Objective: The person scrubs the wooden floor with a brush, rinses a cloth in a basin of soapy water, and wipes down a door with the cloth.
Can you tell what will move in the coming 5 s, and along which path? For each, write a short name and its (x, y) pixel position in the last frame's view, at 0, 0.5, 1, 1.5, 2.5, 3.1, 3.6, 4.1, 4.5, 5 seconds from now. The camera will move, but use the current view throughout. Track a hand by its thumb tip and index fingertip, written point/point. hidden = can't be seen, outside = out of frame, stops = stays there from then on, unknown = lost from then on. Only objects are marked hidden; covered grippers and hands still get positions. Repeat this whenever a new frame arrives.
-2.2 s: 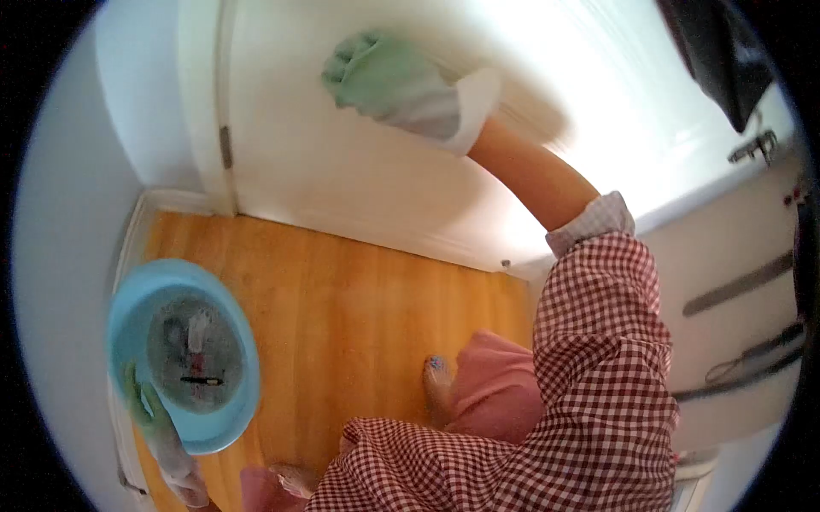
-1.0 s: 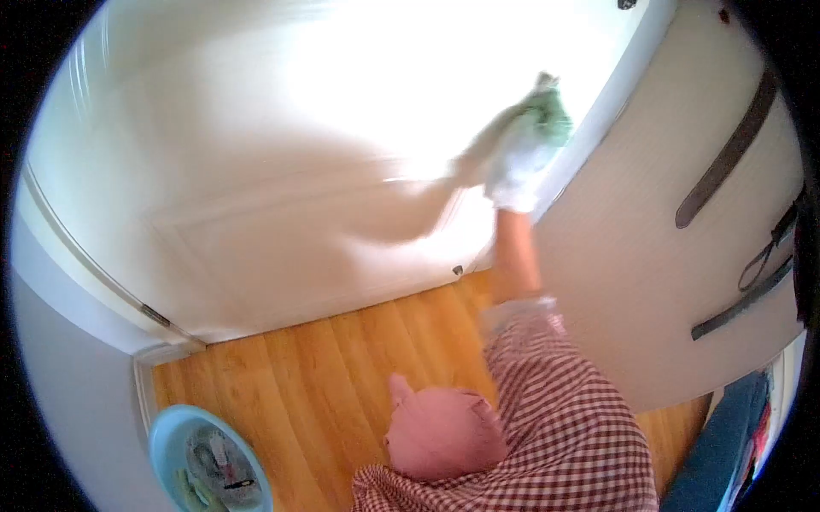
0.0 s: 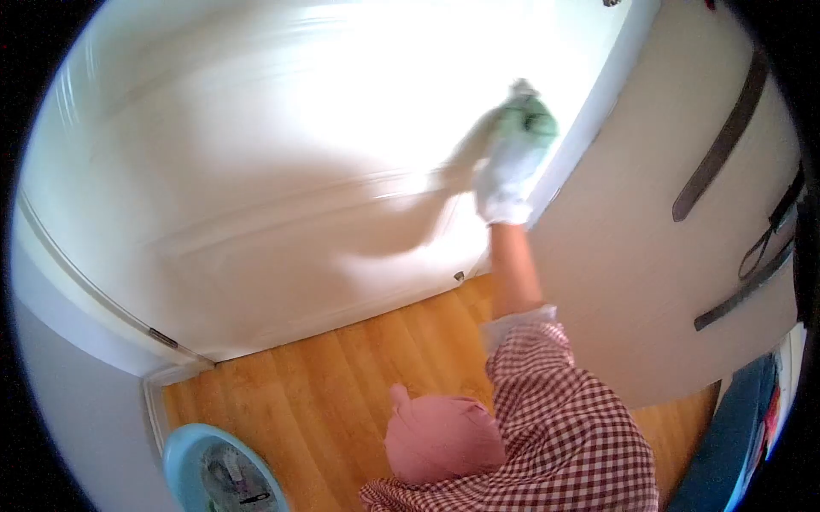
small grey-white cloth: (523, 90) (377, 111) (370, 104) (245, 150) (534, 125) (278, 245) (160, 329) (166, 310) (173, 292) (185, 263)
left hand: (449, 396)/(436, 404) (439, 388)/(428, 391) (352, 398)/(348, 394) (227, 450)/(228, 442) (188, 500)/(186, 487) outside outside outside outside outside/(203, 507)
right hand: (501, 107)/(497, 97) (429, 114)/(426, 105) (422, 114)/(415, 108) (310, 138)/(299, 124) (518, 127)/(522, 114) (107, 306)/(99, 300) (183, 329)/(173, 326) (262, 352)/(257, 350) (165, 236)/(152, 233) (205, 255)/(198, 253)

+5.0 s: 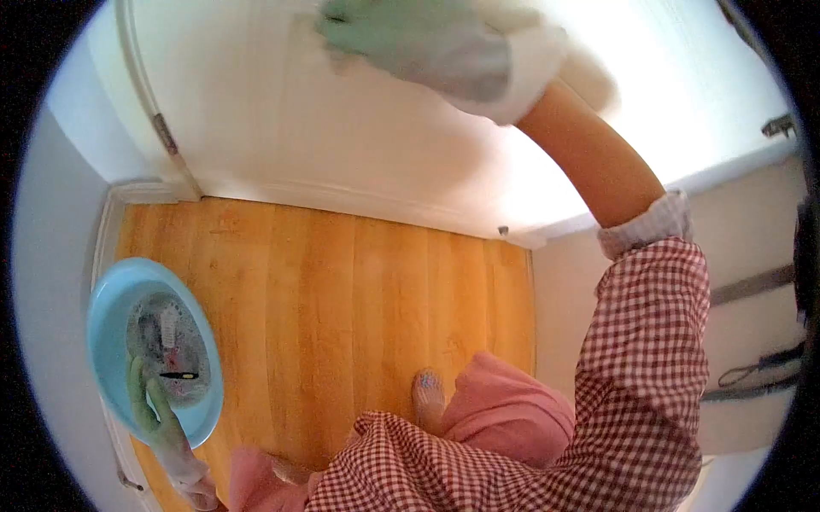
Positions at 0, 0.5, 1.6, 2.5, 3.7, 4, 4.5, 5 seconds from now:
small grey-white cloth: (320, 36) (550, 153) (447, 233) (182, 346) hidden hidden (239, 134) hidden
left hand: (151, 383)/(139, 361) (162, 390)/(149, 366) (195, 394)/(187, 373) (184, 350)/(184, 352) (164, 421)/(163, 404) (160, 420)/(158, 402) (156, 440)/(151, 423) (157, 448)/(149, 429)
right hand: (354, 39)/(344, 35) (556, 159)/(554, 163) (452, 231)/(446, 221) (206, 322)/(197, 304) (342, 163)/(328, 158) unknown

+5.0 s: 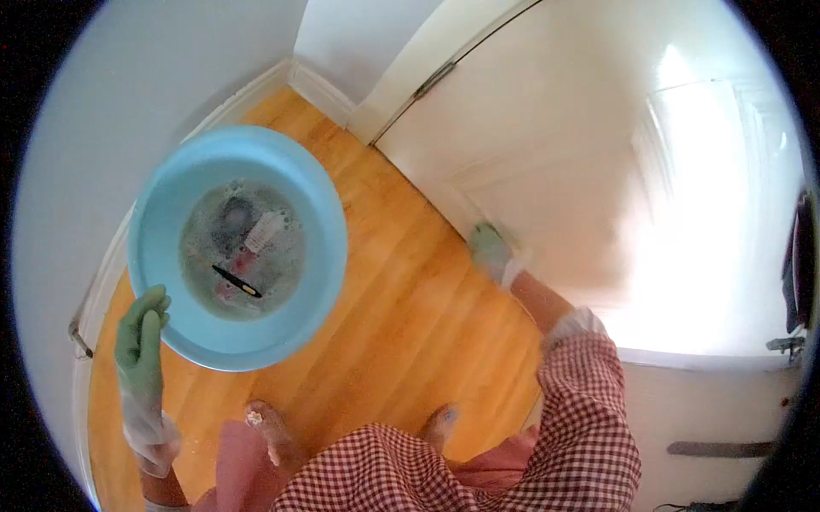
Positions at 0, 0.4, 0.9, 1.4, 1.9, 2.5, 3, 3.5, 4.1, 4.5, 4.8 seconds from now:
left hand: (150, 317)/(153, 293) (146, 305)/(149, 281) (127, 307)/(129, 287) (111, 321)/(117, 299) (129, 331)/(133, 303) (138, 312)/(141, 285) (151, 330)/(156, 299) (148, 349)/(151, 318) (117, 399)/(112, 370) (139, 457)/(123, 427) (415, 420)/(410, 409)
right hand: (473, 240)/(468, 231) outside (373, 109)/(361, 90) (506, 133)/(491, 115) (488, 159)/(478, 138) (733, 162)/(730, 150) (495, 205)/(487, 181) (540, 302)/(534, 292) (526, 287)/(522, 282) (491, 249)/(488, 244) (520, 280)/(520, 274)

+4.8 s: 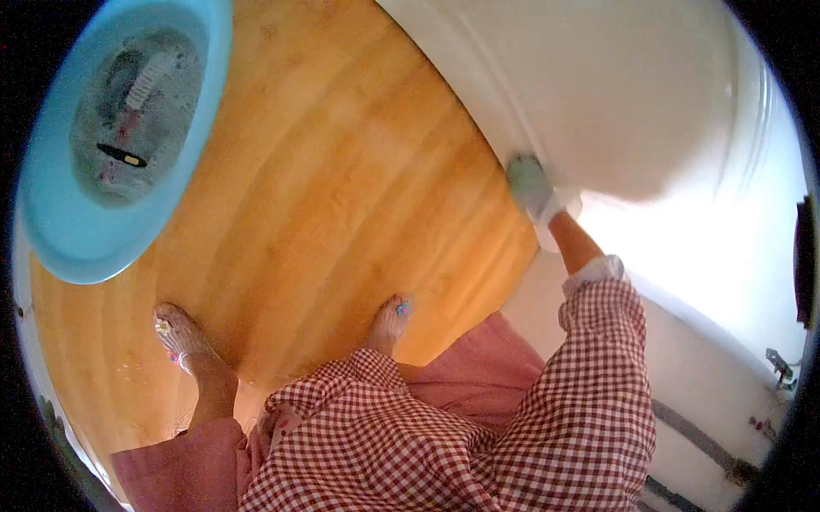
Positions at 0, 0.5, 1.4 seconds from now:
left hand: (338, 333)/(337, 312) (374, 311)/(373, 299) (41, 313)/(31, 288)
right hand: (505, 162)/(506, 156) (510, 107)/(501, 92) (422, 90)/(405, 84)

